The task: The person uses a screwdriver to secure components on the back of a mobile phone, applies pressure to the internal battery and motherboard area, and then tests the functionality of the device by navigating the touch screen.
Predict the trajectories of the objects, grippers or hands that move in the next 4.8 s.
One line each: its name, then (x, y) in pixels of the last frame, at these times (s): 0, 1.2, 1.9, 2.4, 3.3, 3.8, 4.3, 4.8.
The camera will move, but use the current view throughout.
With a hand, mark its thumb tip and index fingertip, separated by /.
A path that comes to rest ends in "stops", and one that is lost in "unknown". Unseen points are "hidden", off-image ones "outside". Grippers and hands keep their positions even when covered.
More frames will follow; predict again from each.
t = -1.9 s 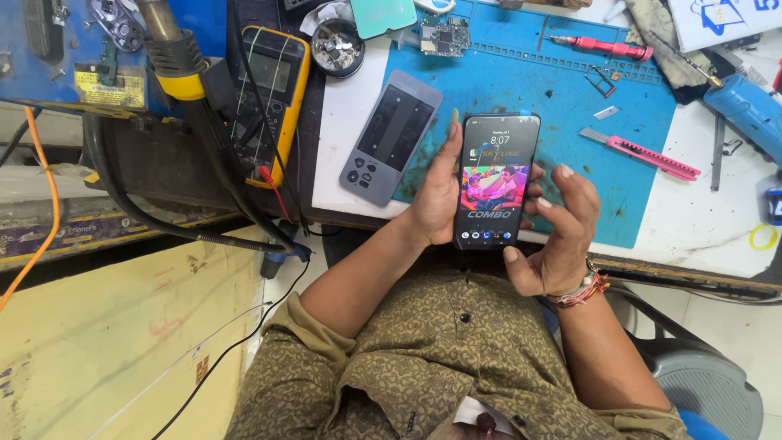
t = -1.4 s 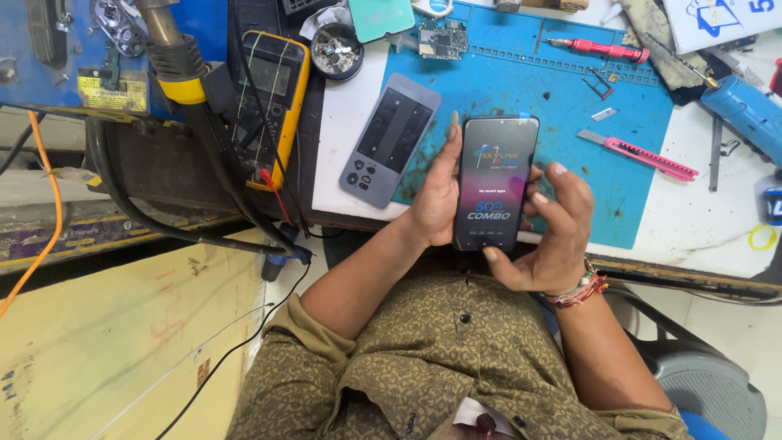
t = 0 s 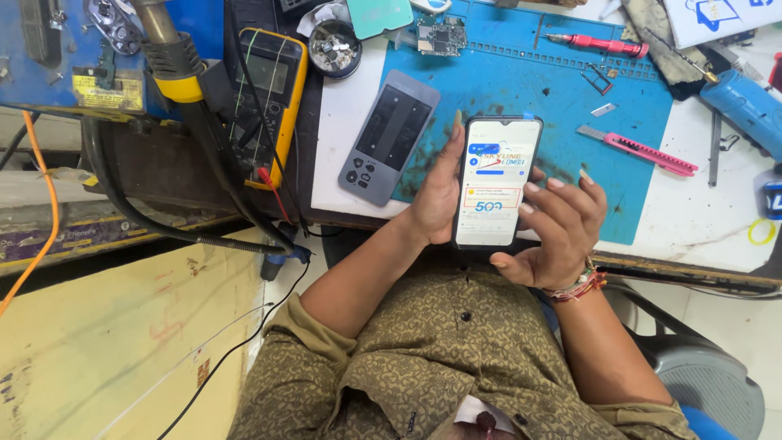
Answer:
right hand: (491, 257)/(524, 207) (493, 258)/(514, 208) (502, 263)/(523, 204) (495, 264)/(520, 192) (491, 292)/(501, 228) (482, 263)/(514, 181) (485, 277)/(506, 219) (491, 277)/(503, 226)

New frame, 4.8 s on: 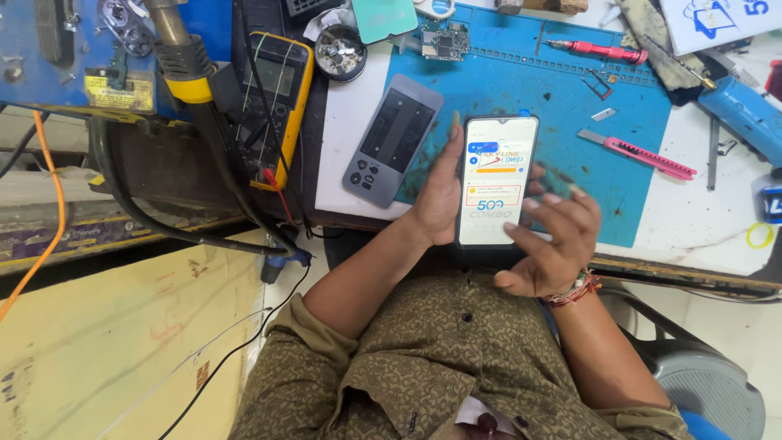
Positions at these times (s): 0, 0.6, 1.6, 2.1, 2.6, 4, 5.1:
grey phone with black panel: (393, 141) (393, 141) (393, 141) (393, 141) (443, 158) (452, 119) (448, 120)
small circuit board: (445, 42) (445, 42) (445, 42) (445, 42) (445, 42) (445, 42) (516, 31)
left hand: (451, 128)/(527, 138) (436, 119)/(530, 149) (489, 235)/(494, 200) (404, 182)/(344, 120) (418, 153)/(422, 147) (471, 134)/(461, 105) (485, 150)/(463, 85)
right hand: (494, 277)/(507, 226) (521, 259)/(540, 207) outside unknown

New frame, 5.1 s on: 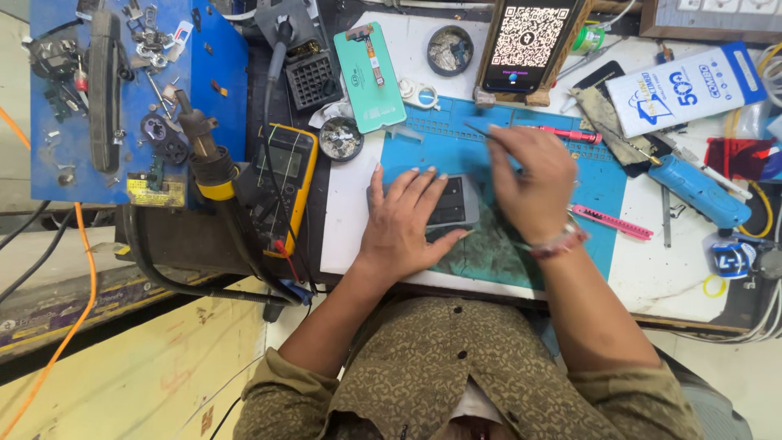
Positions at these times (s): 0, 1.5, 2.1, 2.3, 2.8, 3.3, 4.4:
grey phone with black panel: (430, 203) (449, 226) (441, 216) stops
small circuit board: (484, 132) (579, 140) stops
left hand: (463, 233)/(440, 178) (465, 245)/(462, 203) (454, 244)/(447, 193) (452, 244)/(446, 194) (451, 242)/(446, 194) (451, 243)/(445, 195) (451, 242)/(439, 186)
right hand: (494, 145)/(494, 131) (473, 242)/(488, 201) (499, 148)/(514, 118) (496, 144)/(514, 113) (491, 143)/(510, 111) (491, 144)/(509, 114) (483, 200)/(500, 174)

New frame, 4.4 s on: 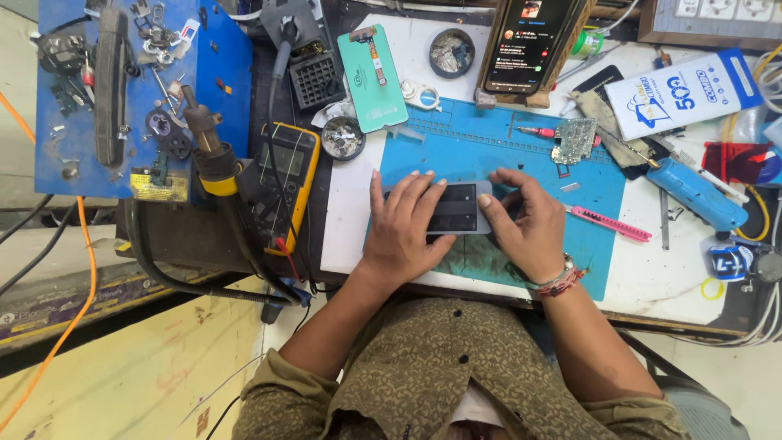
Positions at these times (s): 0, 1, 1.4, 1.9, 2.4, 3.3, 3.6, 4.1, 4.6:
grey phone with black panel: (440, 209) (439, 209) (438, 209) (440, 213) (452, 209) (454, 201) (455, 201) (455, 204) (447, 203)
right hand: (482, 198)/(499, 173) (484, 150)/(511, 118) (478, 163)/(500, 136) (476, 188)/(486, 168) (490, 189)/(493, 170) (479, 128)/(507, 90) (476, 137)/(502, 112) (459, 134)/(478, 101) (475, 170)/(480, 169)

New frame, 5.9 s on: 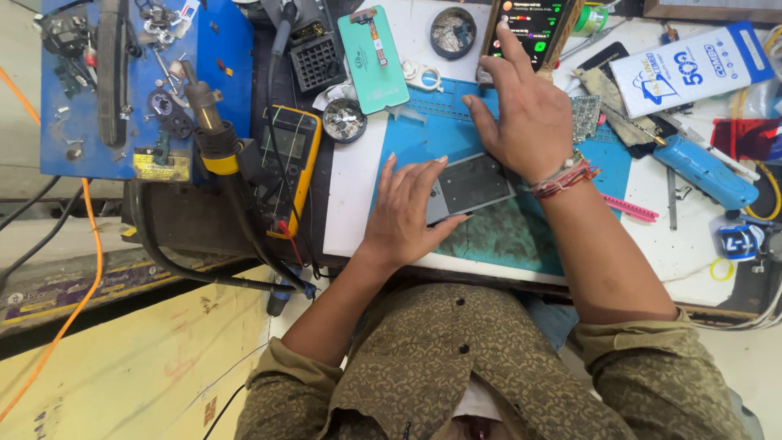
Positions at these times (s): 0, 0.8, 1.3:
right hand: (469, 101)/(486, 62) (492, 84)/(518, 45) (490, 110)/(508, 89)

